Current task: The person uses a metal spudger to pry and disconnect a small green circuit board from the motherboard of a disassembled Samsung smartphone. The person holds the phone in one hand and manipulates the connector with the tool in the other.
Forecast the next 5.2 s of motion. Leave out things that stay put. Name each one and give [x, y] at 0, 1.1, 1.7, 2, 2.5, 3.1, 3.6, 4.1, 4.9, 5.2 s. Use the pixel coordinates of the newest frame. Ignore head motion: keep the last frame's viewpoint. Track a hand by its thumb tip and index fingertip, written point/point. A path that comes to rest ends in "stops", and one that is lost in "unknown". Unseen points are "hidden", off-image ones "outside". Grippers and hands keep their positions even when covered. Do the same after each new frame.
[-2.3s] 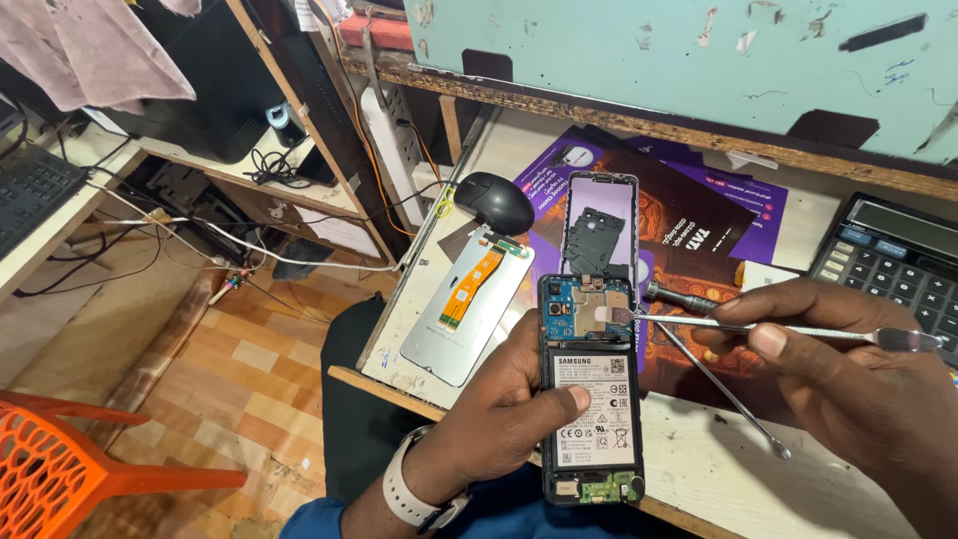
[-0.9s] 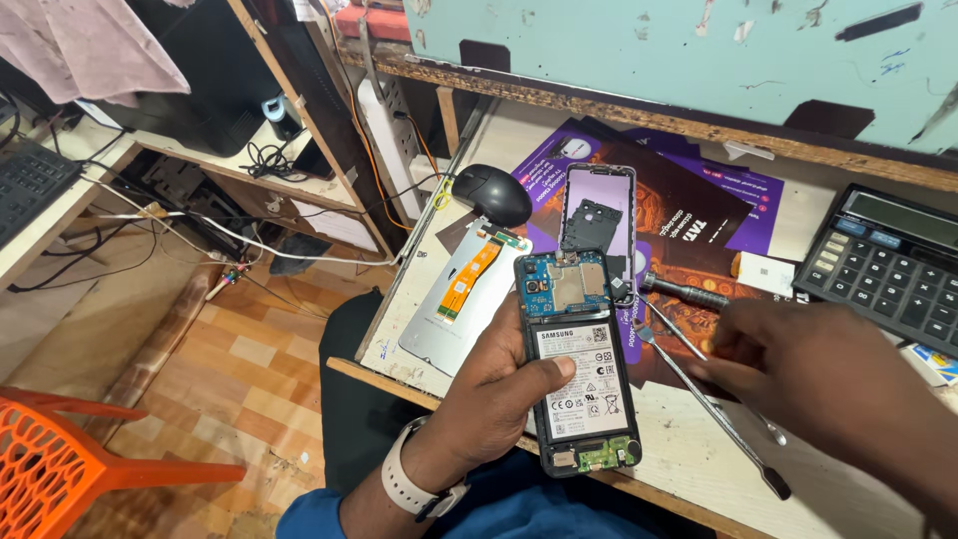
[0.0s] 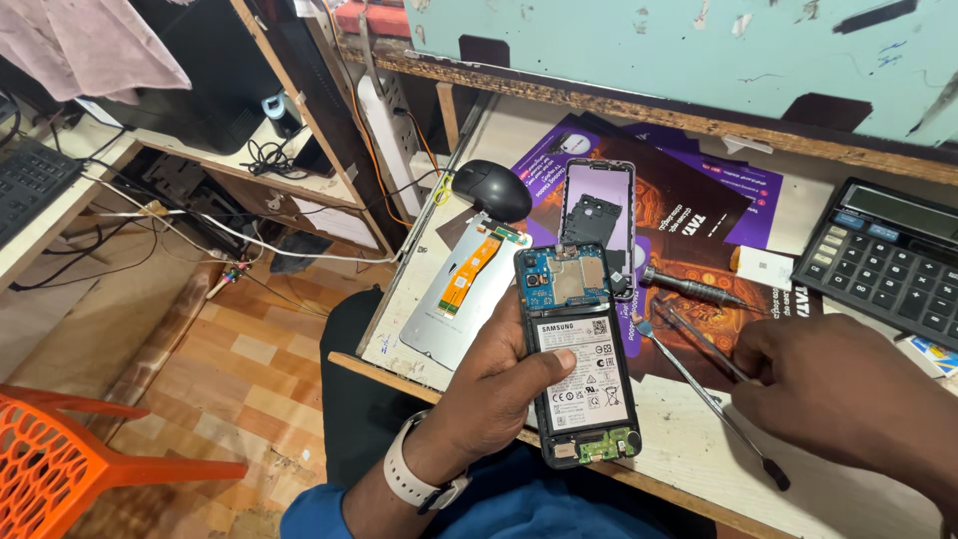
disassembled Samsung smartphone: [576, 356] [563, 339] [583, 343] [582, 339] [583, 338] [583, 334] [576, 324] stops
metal spudger with wide flat blades: [708, 401] [708, 401] [708, 401] [708, 401] [708, 401] [708, 401] [708, 401] [720, 401] [810, 323] [801, 343]
slim metal spudger with narrow tips: [718, 356] [771, 360] [751, 423] [743, 450] [850, 406] [864, 397] [836, 313] [780, 283] stops
small green circuit board: [603, 445] [607, 420] [625, 418] [625, 413] [639, 417] [639, 416] [637, 401] [632, 400] stops
left hand: [567, 358]/[573, 279] [557, 345]/[550, 274] [595, 369]/[576, 302] [594, 369]/[579, 312] [582, 360]/[575, 300] [573, 352]/[567, 288] [558, 337]/[552, 271] stops
right hand: [747, 398]/[759, 388] [698, 373]/[711, 362] [668, 418]/[670, 391] [680, 405]/[680, 405] [694, 392]/[697, 366] [693, 389]/[701, 364] [747, 328]/[758, 319] [713, 418]/[740, 386] [746, 316]/[762, 315] [729, 346]/[745, 344]

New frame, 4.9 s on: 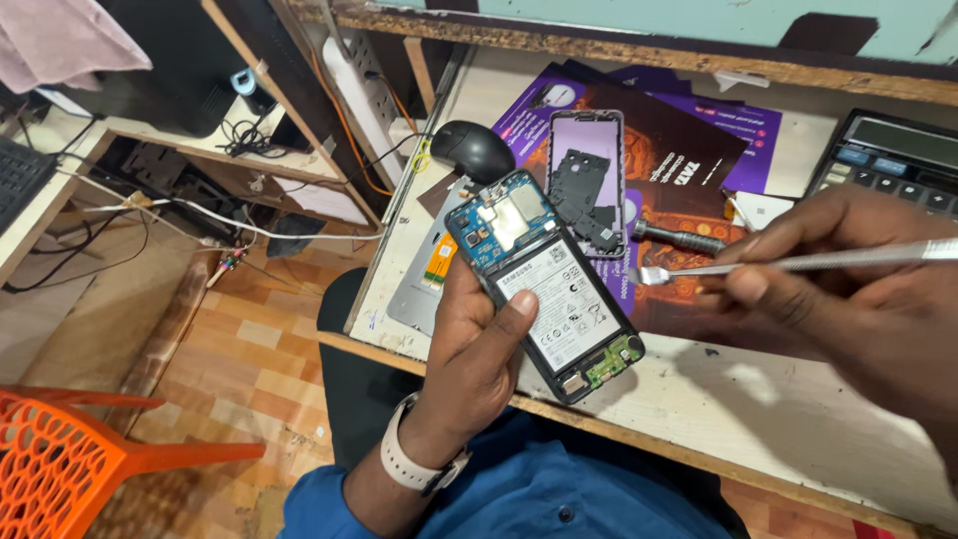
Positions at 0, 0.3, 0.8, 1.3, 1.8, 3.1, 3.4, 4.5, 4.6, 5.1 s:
disassembled Samsung smartphone: [543, 286] [543, 288] [546, 287] [563, 296] [554, 294] [550, 260] [556, 264] [546, 257] [548, 260] [550, 265]
metal spudger with wide flat blades: [801, 264] [791, 286] [785, 313] [769, 354] [742, 375] [762, 325] [760, 318] [719, 347] [711, 316] [791, 273]
small green circuit board: [609, 362] [609, 365] [617, 358] [613, 359] [608, 357] [634, 305] [628, 309] [621, 299] [625, 300] [634, 298]
left hand: [527, 298]/[515, 232] [529, 301]/[520, 234] [546, 315]/[532, 251] [580, 343]/[554, 286] [569, 338]/[546, 286] [544, 320]/[530, 250] [545, 312]/[544, 254] [529, 287]/[525, 235] stops
right hand: [733, 261]/[750, 259] [715, 295]/[733, 292] [682, 309]/[731, 311] [659, 342]/[688, 322] [649, 342]/[683, 334] [664, 347]/[683, 343] [659, 343]/[667, 337] [622, 349]/[636, 329] [643, 337]/[656, 327] [697, 313]/[707, 299]

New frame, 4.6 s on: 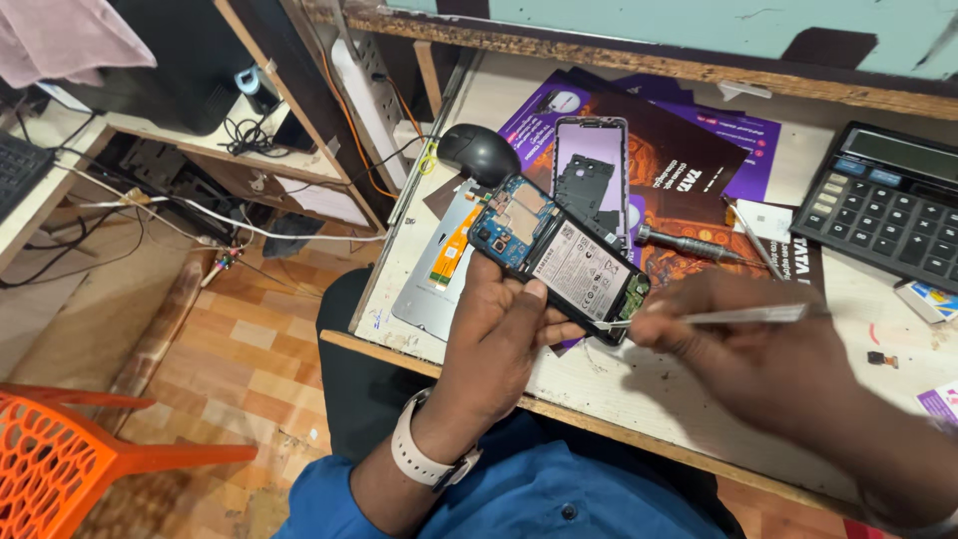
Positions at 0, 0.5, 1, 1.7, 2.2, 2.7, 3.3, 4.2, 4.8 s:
metal spudger with wide flat blades: [716, 317] [794, 277] [748, 307] [716, 329] [731, 337] [747, 336] [732, 326] [752, 337] [757, 352]
left hand: [540, 280]/[538, 238] [536, 281]/[542, 239] [557, 297]/[554, 249] [545, 288]/[540, 244] [532, 275]/[523, 244] [522, 270]/[517, 232] [547, 284]/[540, 255] [521, 267]/[526, 236] [518, 263]/[527, 238]
right hand: [649, 337]/[661, 327] [703, 313]/[711, 301] [660, 331]/[666, 314] [640, 342]/[646, 317] [646, 341]/[646, 315] [653, 337]/[652, 319] [653, 339]/[659, 315] [651, 344]/[652, 318] [655, 345]/[655, 324]

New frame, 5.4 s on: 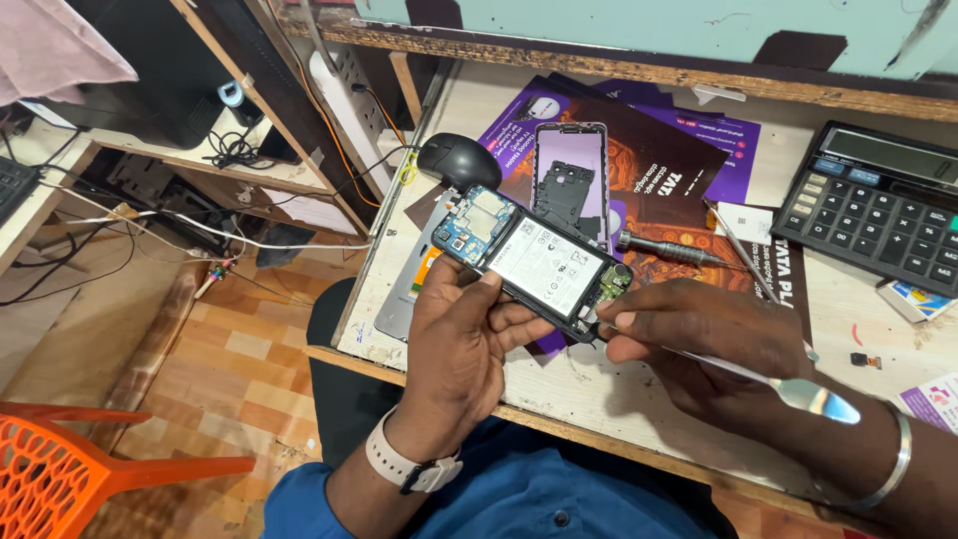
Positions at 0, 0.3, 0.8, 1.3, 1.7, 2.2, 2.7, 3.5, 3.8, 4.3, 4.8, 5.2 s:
disassembled Samsung smartphone: [531, 262] [530, 264] [533, 265] [533, 265] [518, 254] [508, 249] [510, 255] [516, 260] [530, 263] [521, 264] stops
metal spudger with wide flat blades: [718, 362] [719, 349] [726, 362] [725, 369] [752, 342] [721, 345] [736, 334] [760, 303] [733, 325] [751, 318] [737, 323] [744, 327]
small green circuit board: [612, 284] [612, 283] [611, 283] [610, 282] [605, 271] [596, 269] [599, 281] [605, 293] [616, 314] [608, 302] [603, 302] [601, 305]
left hand: [490, 268]/[501, 250] [489, 268]/[502, 252] [486, 269]/[502, 253] [483, 268]/[501, 253] [481, 269]/[484, 245] [484, 275]/[476, 245] [499, 285]/[479, 243] [505, 292]/[486, 251] [514, 307]/[500, 262] [502, 291]/[490, 247] [504, 296]/[488, 251] [510, 301]/[492, 262]
right hand: [615, 349]/[622, 323] [614, 340]/[624, 321] [622, 352]/[621, 320] [621, 349]/[627, 321] [635, 328]/[649, 310] [629, 347]/[634, 322] [632, 342]/[644, 322] [665, 294]/[685, 274] [645, 309]/[656, 290] [656, 303]/[654, 284] [657, 325]/[653, 311] [657, 322]/[649, 317]

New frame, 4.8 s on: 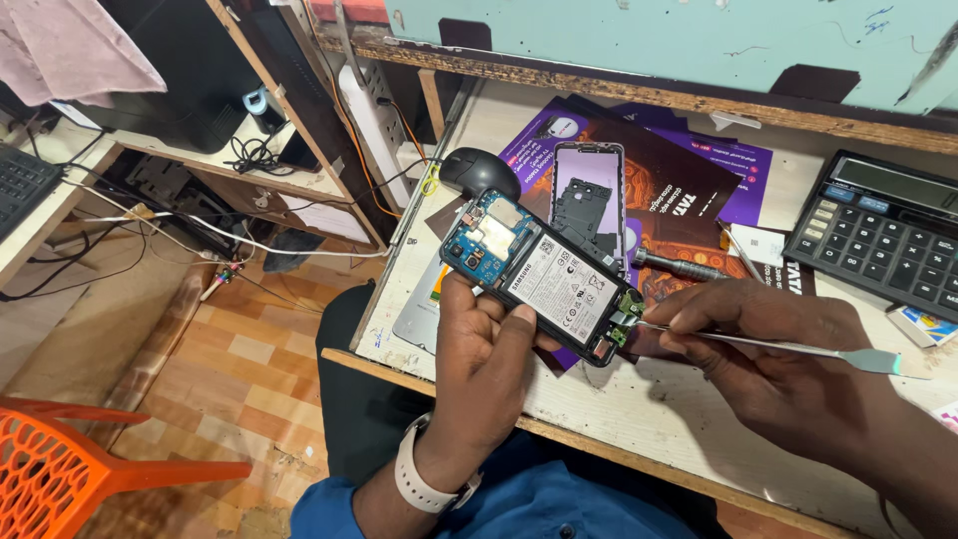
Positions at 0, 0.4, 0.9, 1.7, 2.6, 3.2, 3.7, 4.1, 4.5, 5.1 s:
disassembled Samsung smartphone: [540, 277] [540, 278] [554, 284] [548, 288] [550, 291] [565, 305] [555, 290] [552, 290] [557, 300] [543, 295]
metal spudger with wide flat blades: [756, 343] [764, 347] [748, 338] [749, 329] [751, 357] [745, 348] [764, 399] [758, 399] [757, 362] [747, 410]
small green circuit board: [624, 317] [622, 320] [626, 335] [626, 348] [627, 354] [633, 374] [623, 346] [620, 342] [627, 366] [614, 361]
left hand: [526, 309]/[512, 263] [532, 313]/[516, 274] [547, 329]/[529, 301] [532, 305]/[532, 269] [536, 310]/[538, 274] [546, 315]/[556, 274] [523, 299]/[534, 271] [521, 297]/[534, 273] [535, 306]/[547, 280] [520, 331]/[513, 258]
right hand: [676, 342]/[672, 329] [676, 339]/[669, 334] [671, 351]/[674, 333] [660, 348]/[660, 331] [672, 343]/[656, 343] [674, 348]/[664, 351] [690, 359]/[658, 353] [694, 381]/[648, 357] [678, 350]/[658, 352] [683, 398]/[647, 373]

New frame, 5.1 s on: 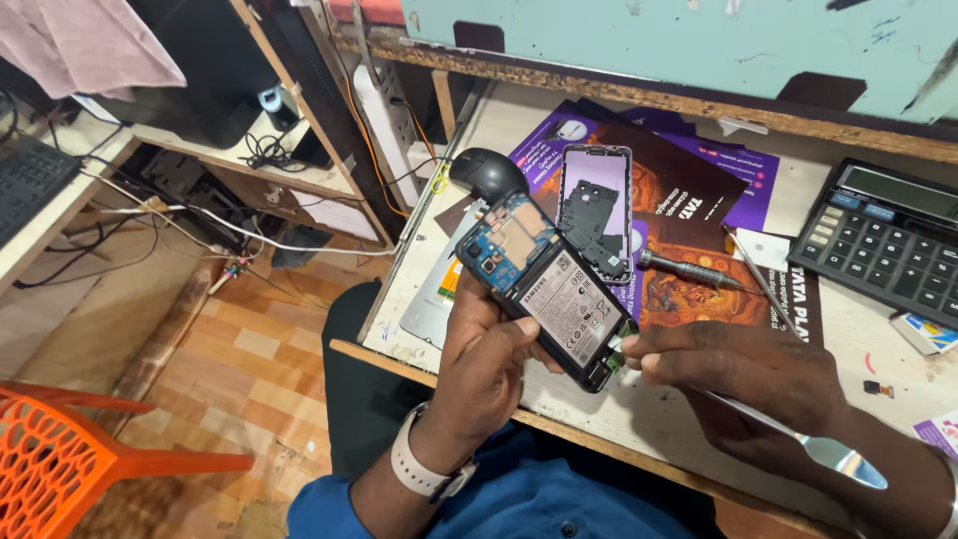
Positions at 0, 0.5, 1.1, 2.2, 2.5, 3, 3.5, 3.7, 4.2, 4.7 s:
disassembled Samsung smartphone: [546, 292] [525, 312] [516, 312] [497, 336] [500, 333] [512, 331] stops
metal spudger with wide flat blades: [745, 409] [723, 413] [730, 414] [671, 367] [808, 250] [765, 261] [739, 268] [707, 263] [657, 341] [658, 344]
small green circuit board: [615, 358] [596, 376] [586, 379] [571, 389] [576, 372] [594, 376] stops
left hand: [523, 326]/[518, 255] [527, 288]/[571, 282] [489, 264]/[560, 280] [527, 356]/[526, 322] [535, 342]/[535, 294] [544, 337]/[554, 290] [539, 323]/[549, 288] stops
right hand: [683, 396]/[647, 370] [685, 428]/[634, 390] [645, 412]/[610, 383] [620, 392]/[611, 382] [727, 274]/[730, 261] [696, 292]/[690, 274] [693, 317]/[679, 291] [679, 308]/[675, 296] [630, 377]/[616, 325] [618, 385]/[620, 351]

